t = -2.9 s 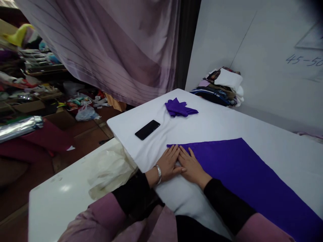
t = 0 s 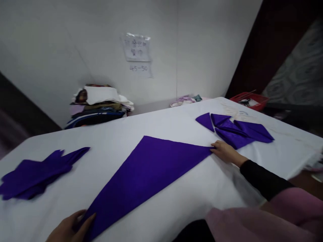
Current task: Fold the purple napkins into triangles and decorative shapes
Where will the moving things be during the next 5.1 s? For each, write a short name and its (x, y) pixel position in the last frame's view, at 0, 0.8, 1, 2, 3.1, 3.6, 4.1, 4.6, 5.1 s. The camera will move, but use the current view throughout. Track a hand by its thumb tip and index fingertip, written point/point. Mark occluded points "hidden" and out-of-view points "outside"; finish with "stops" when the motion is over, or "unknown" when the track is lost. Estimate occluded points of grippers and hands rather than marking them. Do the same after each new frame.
purple triangular cloth napkin: (146, 168) (134, 180) (131, 182) (143, 173) (135, 206) (147, 193) (159, 174) (166, 160) (165, 159)
right hand: (211, 149)/(209, 147) (196, 141)/(194, 141) (192, 135)/(190, 134) outside/(87, 237) outside outside (170, 174)/(169, 177) (180, 138)/(178, 137) (180, 136)/(180, 134)

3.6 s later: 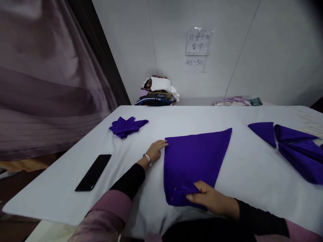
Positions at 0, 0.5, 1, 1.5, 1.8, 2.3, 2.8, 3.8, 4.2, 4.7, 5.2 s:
purple triangular cloth napkin: (192, 163) (202, 155) (205, 149) (204, 149) stops
left hand: (158, 150)/(169, 145) (161, 151)/(170, 148) (175, 139)/(174, 139) (175, 139)/(174, 140) (175, 139)/(174, 139) (174, 139)/(173, 139) (174, 135)/(173, 135) (173, 134)/(172, 134) stops
right hand: (188, 199)/(199, 203) (215, 159)/(213, 161) (224, 136)/(223, 134) (225, 134)/(226, 133) (225, 130)/(229, 131) (226, 129)/(230, 133) (230, 129)/(232, 128) (231, 127)/(229, 128) stops

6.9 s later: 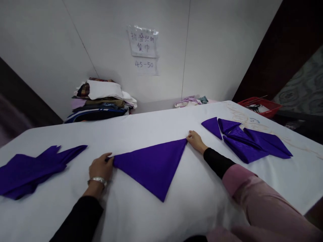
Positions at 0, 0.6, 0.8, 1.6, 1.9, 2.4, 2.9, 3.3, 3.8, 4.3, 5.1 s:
left hand: (113, 157)/(112, 154) (172, 195)/(169, 175) (172, 197)/(168, 175) (171, 205)/(172, 184) stops
right hand: (188, 138)/(187, 140) (193, 141)/(192, 143) (194, 143)/(194, 145) (150, 206)/(147, 179) (162, 190)/(161, 168) (178, 167)/(179, 153) (184, 157)/(186, 147) (186, 156)/(187, 145) (189, 158)/(188, 148) (189, 158)/(187, 148) (191, 152)/(190, 143)

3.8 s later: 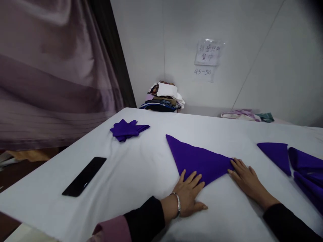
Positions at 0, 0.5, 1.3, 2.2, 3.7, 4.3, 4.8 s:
right hand: (229, 171)/(230, 161) (229, 172)/(229, 160) (234, 166)/(234, 157) (206, 159)/(208, 148) (196, 171)/(195, 158) (189, 179)/(186, 162) (183, 191)/(180, 171)

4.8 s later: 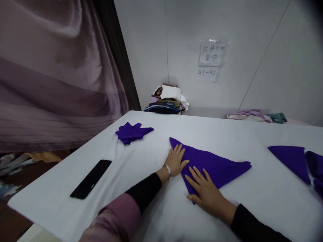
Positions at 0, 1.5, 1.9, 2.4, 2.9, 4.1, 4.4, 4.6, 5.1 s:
purple triangular cloth napkin: (204, 168) (201, 164) (201, 167) (201, 165) (201, 165) (197, 161) stops
left hand: (188, 160)/(184, 149) (168, 138)/(172, 134) (168, 137)/(172, 135) (184, 154)/(186, 147) (189, 161)/(190, 154) (200, 201)/(201, 197) (199, 198)/(197, 200) (197, 196)/(195, 201) (194, 194)/(193, 200)

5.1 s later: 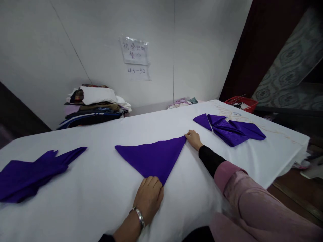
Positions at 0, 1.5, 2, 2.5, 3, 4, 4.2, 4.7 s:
purple triangular cloth napkin: (154, 156) (159, 163) (158, 159) stops
left hand: (160, 187)/(161, 192) (161, 195)/(161, 199) (147, 171)/(145, 165) (135, 154)/(126, 151) (132, 152)/(123, 149) (183, 181)/(178, 164) stops
right hand: (186, 135)/(185, 137) (191, 139)/(192, 142) (191, 139)/(191, 137) (191, 140)/(190, 138) (191, 140)/(190, 136) (190, 139)/(190, 135) (191, 135)/(191, 131) (172, 160)/(169, 148)

